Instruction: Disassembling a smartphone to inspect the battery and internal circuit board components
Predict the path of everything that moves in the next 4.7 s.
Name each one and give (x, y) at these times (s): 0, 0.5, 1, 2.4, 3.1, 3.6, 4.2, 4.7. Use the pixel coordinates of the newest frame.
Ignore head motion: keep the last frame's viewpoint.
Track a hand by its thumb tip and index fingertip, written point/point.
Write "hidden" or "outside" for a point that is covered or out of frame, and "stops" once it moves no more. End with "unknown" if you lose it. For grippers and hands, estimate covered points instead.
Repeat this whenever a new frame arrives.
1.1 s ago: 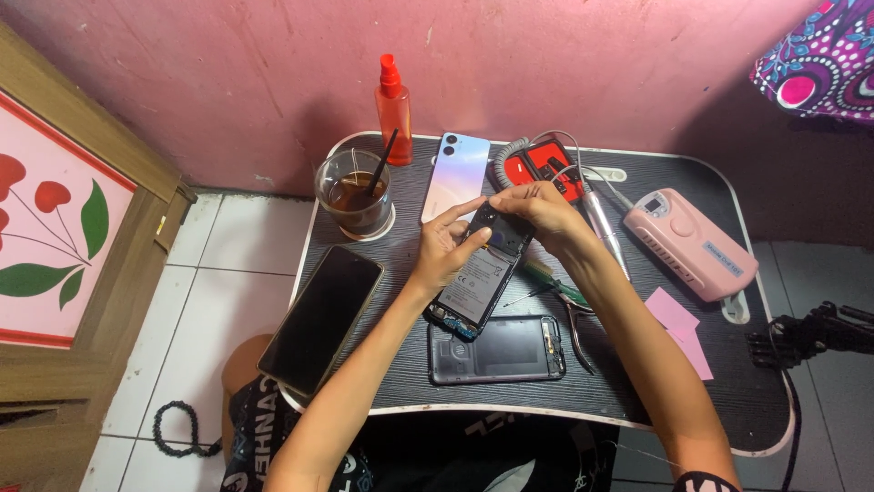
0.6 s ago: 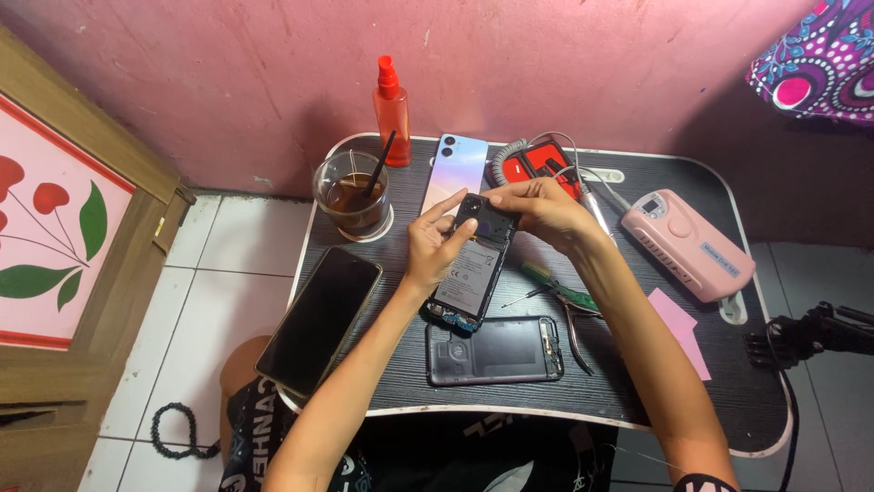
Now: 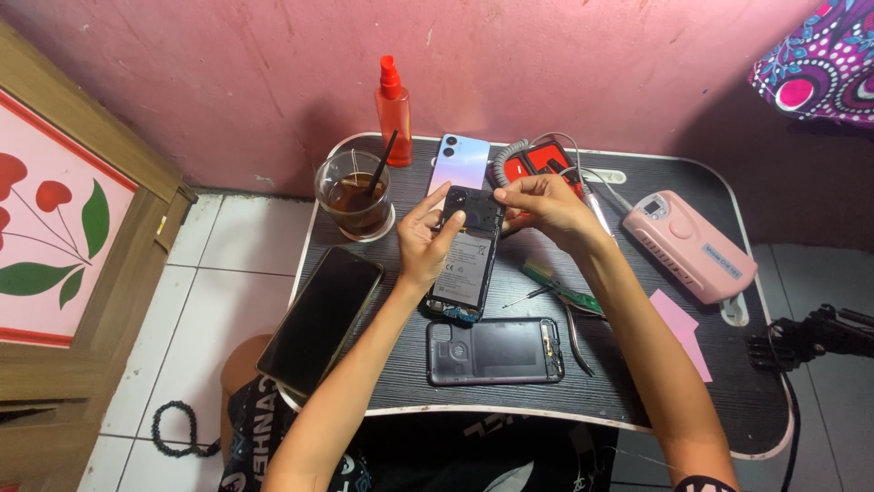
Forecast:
left hand: (466, 211)/(452, 177) (465, 212)/(451, 177) (462, 212)/(448, 178) (459, 213)/(442, 179) (461, 214)/(445, 179) (442, 214)/(436, 181) (440, 204)/(451, 191) (459, 218)/(440, 193)
right hand: (494, 195)/(493, 202) (490, 194)/(493, 201) (490, 193)/(492, 199) (484, 213)/(492, 203) (481, 224)/(490, 202) (480, 225)/(489, 204) (475, 218)/(486, 197) (491, 211)/(483, 194)

